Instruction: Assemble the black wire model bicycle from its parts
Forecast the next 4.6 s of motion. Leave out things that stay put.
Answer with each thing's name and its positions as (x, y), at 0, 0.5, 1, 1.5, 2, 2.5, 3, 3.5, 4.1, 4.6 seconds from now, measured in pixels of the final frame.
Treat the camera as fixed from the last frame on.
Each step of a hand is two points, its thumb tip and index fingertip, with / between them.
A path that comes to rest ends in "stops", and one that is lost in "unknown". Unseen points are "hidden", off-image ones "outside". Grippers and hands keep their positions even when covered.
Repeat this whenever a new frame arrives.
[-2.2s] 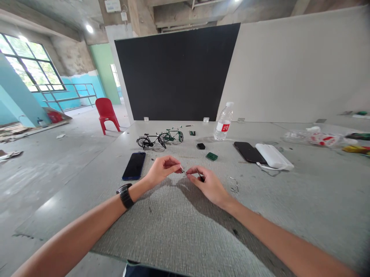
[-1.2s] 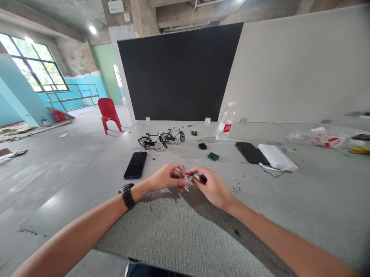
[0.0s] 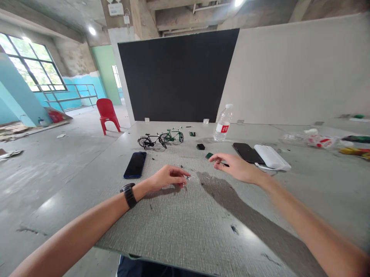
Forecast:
left hand: (188, 181)/(191, 178) (187, 179)/(189, 177) (186, 180)/(190, 176) (185, 183)/(193, 174) (185, 180)/(190, 175) (183, 176)/(189, 173) (183, 171)/(188, 172) (186, 177)/(189, 173) (186, 178)/(189, 172) (187, 181)/(190, 172)
right hand: (213, 164)/(211, 165) (193, 172)/(193, 173) (194, 176)/(191, 176) (194, 174)/(191, 175) (195, 174)/(190, 175) (196, 175)/(190, 174) (200, 174)/(189, 174) (193, 174)/(190, 173) (192, 172)/(192, 175) (192, 171)/(194, 175)

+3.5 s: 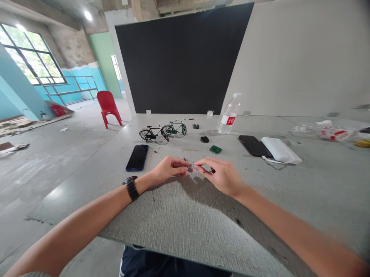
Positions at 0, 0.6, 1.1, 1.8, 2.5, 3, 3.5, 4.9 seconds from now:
small silver crank assembly: (190, 168) (191, 168) (192, 168) (192, 167) (192, 167) (192, 167) (190, 169) (181, 156)
left hand: (191, 170)/(193, 166) (190, 171)/(193, 165) (191, 174)/(194, 165) (191, 172)/(195, 164) (190, 170)/(195, 165) (191, 170)/(195, 165) (190, 173)/(193, 168) (187, 159)/(184, 162)
right hand: (198, 167)/(194, 166) (197, 165)/(197, 168) (197, 164)/(198, 168) (196, 164)/(199, 168) (196, 164)/(197, 167) (194, 166)/(197, 167) (193, 169)/(194, 168) (222, 150)/(217, 151)

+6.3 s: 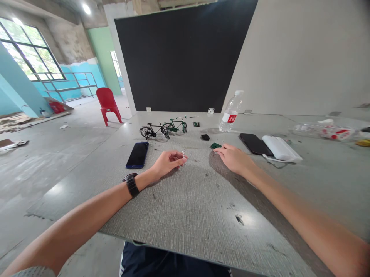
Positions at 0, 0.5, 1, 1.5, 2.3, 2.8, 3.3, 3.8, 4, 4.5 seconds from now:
small silver crank assembly: (183, 155) (184, 156) (184, 156) (185, 161) stops
small black screwdriver: hidden (219, 158) (216, 160) (208, 166) hidden hidden hidden (192, 165) stops
left hand: (189, 160)/(187, 161) (190, 160)/(187, 161) (190, 161)/(187, 162) (188, 168)/(187, 165) (190, 172)/(187, 169) (191, 172)/(187, 169) (191, 172)/(186, 170) (189, 168)/(184, 167) stops
right hand: (219, 152)/(213, 151) (212, 155)/(206, 156) (207, 158)/(205, 160) (198, 165)/(196, 165) (193, 169)/(190, 169) (194, 169)/(190, 169) (194, 169)/(190, 170) (198, 168)/(191, 168) stops

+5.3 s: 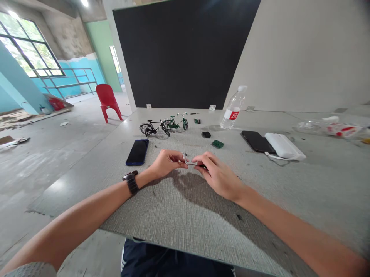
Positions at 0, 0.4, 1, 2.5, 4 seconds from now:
small silver crank assembly: (186, 159) (185, 160) (186, 159) (190, 174) hidden
small black screwdriver: (197, 164) (199, 166) (195, 164) hidden (232, 149)
left hand: (189, 166)/(184, 166) (187, 166)/(185, 167) (188, 167)/(184, 166) (190, 183)/(190, 188) (157, 135)/(155, 136)
right hand: (197, 167)/(192, 164) (197, 167)/(193, 164) (197, 166)/(191, 165) (195, 176)/(198, 182) (223, 147)/(222, 151)

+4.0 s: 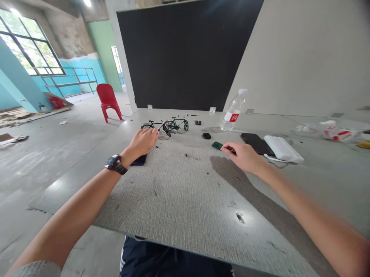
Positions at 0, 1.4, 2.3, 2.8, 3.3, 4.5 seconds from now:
small silver crank assembly: hidden (179, 154) (188, 162) (187, 162) (189, 170) (173, 144)
small black screwdriver: (232, 151) (208, 176) (218, 168) (218, 170) (213, 173) hidden
tiny black pedal: (157, 147) hidden (197, 162) (196, 162) hidden hidden
left hand: (158, 136)/(156, 137) (197, 170)/(180, 157) (203, 174)/(185, 170) (202, 176)/(186, 170) (193, 182)/(183, 175) (178, 141)/(180, 150)
right hand: (223, 149)/(222, 152) (194, 175)/(192, 172) (199, 163)/(195, 162) (197, 166)/(198, 166) (196, 172)/(190, 167) (193, 164)/(184, 156)

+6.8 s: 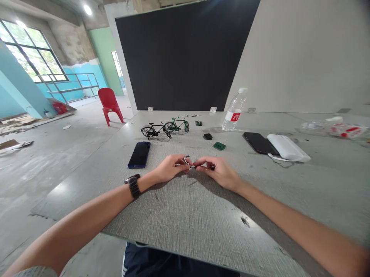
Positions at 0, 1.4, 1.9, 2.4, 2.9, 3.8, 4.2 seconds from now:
black model bicycle: (156, 131) (156, 131) (156, 131) (156, 131) (159, 131) (164, 134) (178, 158)
small silver crank assembly: (188, 162) (192, 168) (191, 167) (192, 165) (203, 165) (203, 157) (209, 154)
left hand: (190, 167)/(192, 167) (195, 173)/(196, 174) (194, 173)/(194, 174) (193, 169)/(195, 166) (158, 128)/(157, 121) (161, 130)/(167, 130) (177, 148)/(182, 148)
right hand: (196, 167)/(193, 167) (197, 175)/(193, 169) (197, 176)/(196, 178) (197, 173)/(192, 172) (196, 168)/(192, 169) (201, 162)/(195, 158) (205, 156)/(201, 156)

